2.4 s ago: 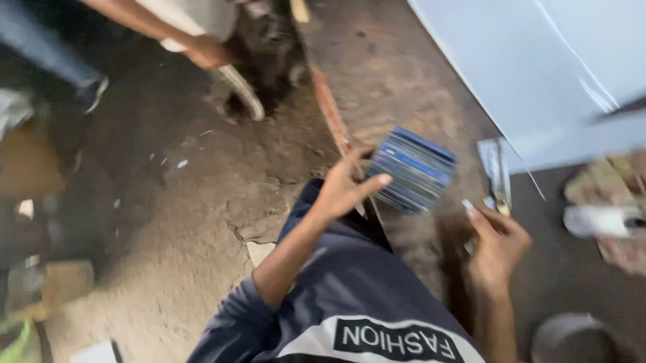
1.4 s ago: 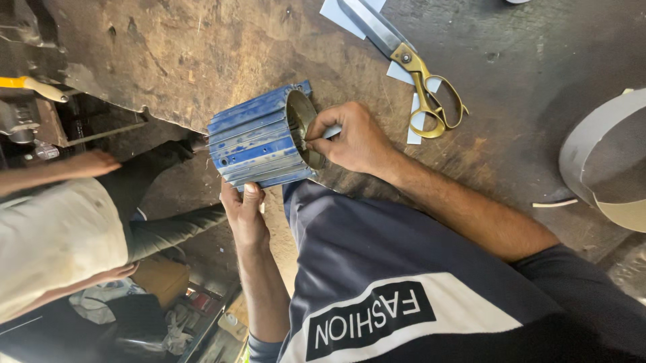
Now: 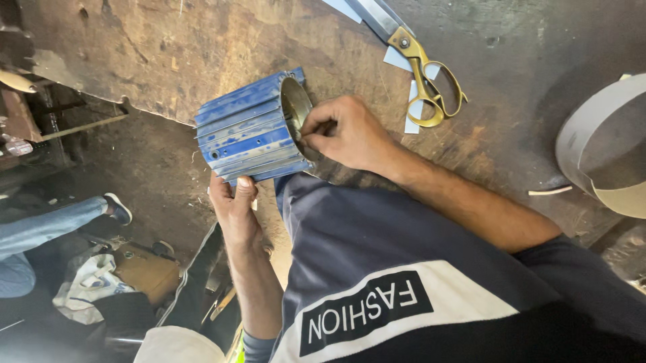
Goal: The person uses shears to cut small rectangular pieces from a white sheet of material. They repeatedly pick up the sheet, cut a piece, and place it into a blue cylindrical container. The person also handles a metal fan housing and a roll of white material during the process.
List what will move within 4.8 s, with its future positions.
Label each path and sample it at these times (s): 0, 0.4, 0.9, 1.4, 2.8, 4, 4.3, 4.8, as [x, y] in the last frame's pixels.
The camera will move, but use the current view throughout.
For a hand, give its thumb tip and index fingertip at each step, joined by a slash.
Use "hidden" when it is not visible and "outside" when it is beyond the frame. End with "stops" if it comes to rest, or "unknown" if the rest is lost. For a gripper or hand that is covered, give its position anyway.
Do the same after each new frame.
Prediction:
blue finned motor housing: [254, 128] [251, 129] [245, 129] [234, 132] [239, 136] [224, 132] stops
brass-handled shears: [408, 48] [408, 48] [408, 48] [408, 48] [408, 48] [408, 48] [408, 48] outside
small white insulation piece: [414, 109] [414, 109] [414, 109] [414, 109] hidden [411, 107] [357, 154] [285, 167]
left hand: [245, 176]/[240, 158] [244, 178]/[241, 162] [238, 178]/[228, 155] [245, 168]/[235, 144] [280, 183]/[251, 139] [339, 200]/[311, 173] [333, 163]/[324, 148] [288, 173]/[291, 151]
right hand: [306, 140]/[304, 135] [305, 141]/[301, 135] [304, 139]/[292, 112] [318, 153]/[296, 113] [390, 115]/[385, 89] [432, 123]/[432, 110] [374, 182]/[370, 169] [433, 75]/[433, 37]

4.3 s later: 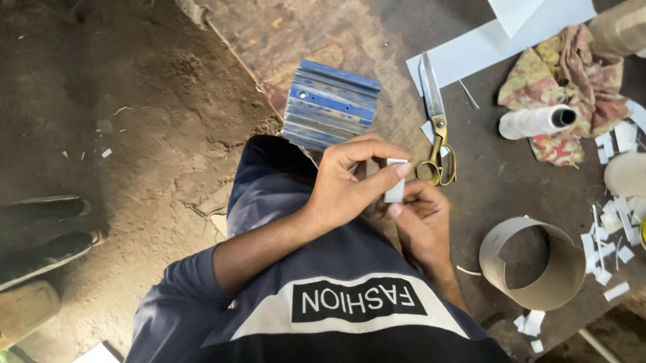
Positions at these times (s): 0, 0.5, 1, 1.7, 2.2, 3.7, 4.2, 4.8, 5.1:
brass-handled shears: [438, 123] [437, 129] [451, 154] [398, 204] [391, 204] [384, 208] [432, 171] [458, 178] [458, 178]
small white insulation piece: [396, 180] [354, 157] [335, 141] [334, 144] [330, 144] [325, 148] [332, 172] [387, 229] [384, 210]
left hand: [402, 171]/[404, 159] [373, 158]/[383, 147] [352, 138]/[359, 124] [356, 144]/[361, 129] [359, 147]/[354, 143] [358, 152]/[354, 146] [348, 150]/[345, 146] [366, 238]/[357, 227] [358, 219]/[358, 205]
right hand: [395, 204]/[394, 195] [431, 173]/[443, 154] [476, 195]/[445, 200] [460, 233]/[409, 236] [446, 235]/[403, 237] [410, 251]/[399, 243] [424, 201]/[436, 210] [373, 245]/[376, 227] [380, 218]/[385, 209]

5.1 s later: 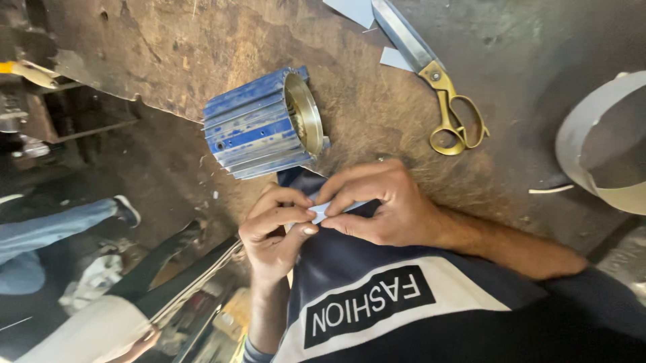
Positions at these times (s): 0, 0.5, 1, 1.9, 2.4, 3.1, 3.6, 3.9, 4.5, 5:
blue finned motor housing: [264, 123] [264, 123] [279, 158] [288, 148] [292, 139] [357, 149] [346, 149] [343, 149] [320, 144] [290, 153]
small white insulation piece: [333, 210] [353, 148] [350, 154] [349, 142] hidden hidden hidden hidden hidden hidden
left hand: [319, 228]/[311, 215] [287, 202]/[261, 186] [234, 202]/[218, 192] [241, 180]/[235, 174] [242, 190]/[245, 173] [287, 214]/[259, 178] [286, 208]/[263, 173] [287, 208]/[267, 172] [298, 196]/[281, 166] [296, 202]/[275, 174]
right hand: [331, 223]/[327, 213] [338, 158]/[339, 156] [329, 168]/[330, 167] [330, 153]/[333, 152] [344, 147]/[341, 143] [452, 147]/[454, 116] [462, 171]/[467, 140] [468, 178]/[470, 147] [424, 141]/[409, 116] [366, 176]/[383, 72]

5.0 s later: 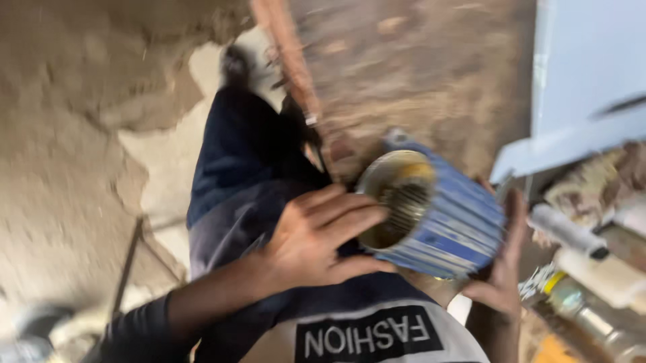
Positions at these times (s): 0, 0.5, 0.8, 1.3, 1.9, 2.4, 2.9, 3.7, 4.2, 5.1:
blue finned motor housing: [429, 207] [553, 186] [516, 206] stops
brass-handled shears: [511, 253] [511, 253] [511, 253] [511, 253] [511, 253] [497, 258] [485, 227] [480, 221] [485, 233] [433, 305]
small white insulation piece: hidden hidden [477, 207] [417, 197] [457, 255] [423, 265] [423, 221] [413, 213] [419, 220] [424, 280]
left hand: [392, 269]/[385, 208] [417, 164]/[425, 147] [393, 260]/[393, 242] [393, 273]/[398, 257] [486, 337]/[498, 327] [491, 340]/[489, 336] [479, 311]/[486, 299] [466, 306]/[479, 291] [476, 317]/[487, 307] outside
right hand: [467, 287]/[513, 196] [492, 222]/[594, 133] [503, 250]/[516, 238] [421, 242]/[450, 230] [504, 329]/[512, 327] [459, 280]/[485, 270] [460, 265]/[484, 245] [460, 243]/[454, 249] [477, 263]/[459, 257] [484, 362]/[418, 323]

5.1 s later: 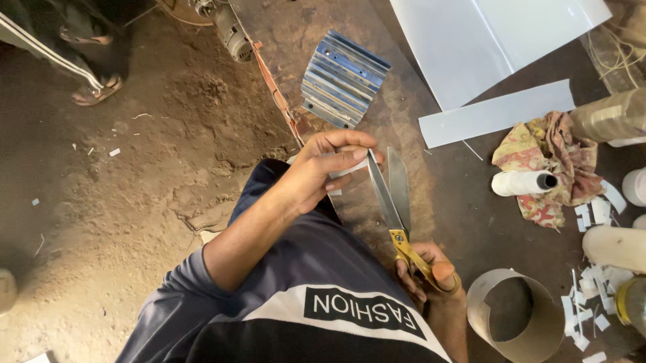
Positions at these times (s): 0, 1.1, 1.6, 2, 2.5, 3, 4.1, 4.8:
blue finned motor housing: [345, 79] [345, 79] [345, 79] [345, 79] [345, 79] [345, 79] [377, 162] [368, 168]
brass-handled shears: [400, 239] [383, 237] [382, 236] [401, 206] [452, 179] stops
small white insulation piece: [350, 167] [343, 165] [340, 165] [342, 162] [354, 199] [402, 190] [392, 204] [395, 203]
left hand: [361, 156]/[372, 147] [368, 179]/[365, 173] [368, 179]/[371, 169] [358, 164]/[357, 161] [360, 203]/[359, 199] [353, 158]/[361, 101] [375, 202]/[378, 149] [369, 213]/[358, 165]
right hand: [452, 270]/[402, 274] [422, 271]/[391, 274] [399, 276]/[389, 272] [400, 234]/[401, 242] [374, 223]/[384, 207] [400, 195]/[401, 189] [378, 202]/[378, 200] [381, 199]/[384, 199]

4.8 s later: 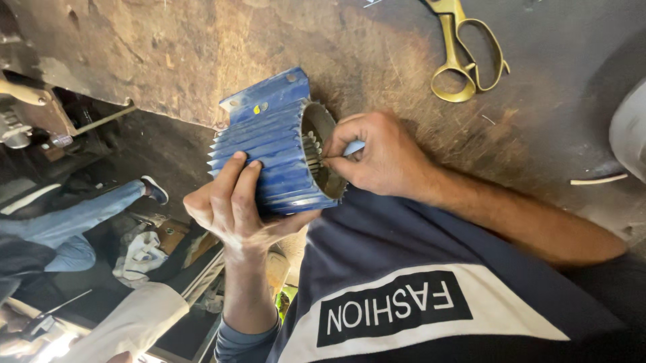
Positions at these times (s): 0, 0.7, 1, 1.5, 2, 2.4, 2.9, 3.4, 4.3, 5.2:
blue finned motor housing: [278, 146] [257, 146] [284, 143] [264, 174] [246, 167] [244, 149] [232, 101] [99, 67] stops
brass-handled shears: [449, 15] [449, 15] [449, 15] [449, 15] [449, 15] [449, 15] [449, 15] [449, 15] [449, 15] [468, 34]
small white insulation piece: hidden hidden [232, 209] [306, 199] [290, 192] [278, 170] [85, 72] [170, 246] [290, 158] [285, 149]
long white insulation strip: outside outside outside outside outside outside outside outside [281, 103] [298, 88]
left hand: [325, 199]/[257, 168] [305, 199]/[256, 169] [276, 195]/[262, 178] [311, 199]/[296, 172] [293, 201]/[269, 167] [285, 192]/[272, 167] [239, 164]/[186, 45] [170, 245]/[145, 204] [282, 158]/[280, 152] [274, 150]/[269, 145]
right hand: [330, 162]/[333, 159] [342, 163]/[341, 151] [363, 156]/[364, 130] [302, 185]/[314, 185] [266, 188]/[310, 181] [296, 147]/[351, 115] [269, 133]/[294, 45] [397, 29]/outside [310, 178]/[281, 148] [515, 105]/[497, 80]

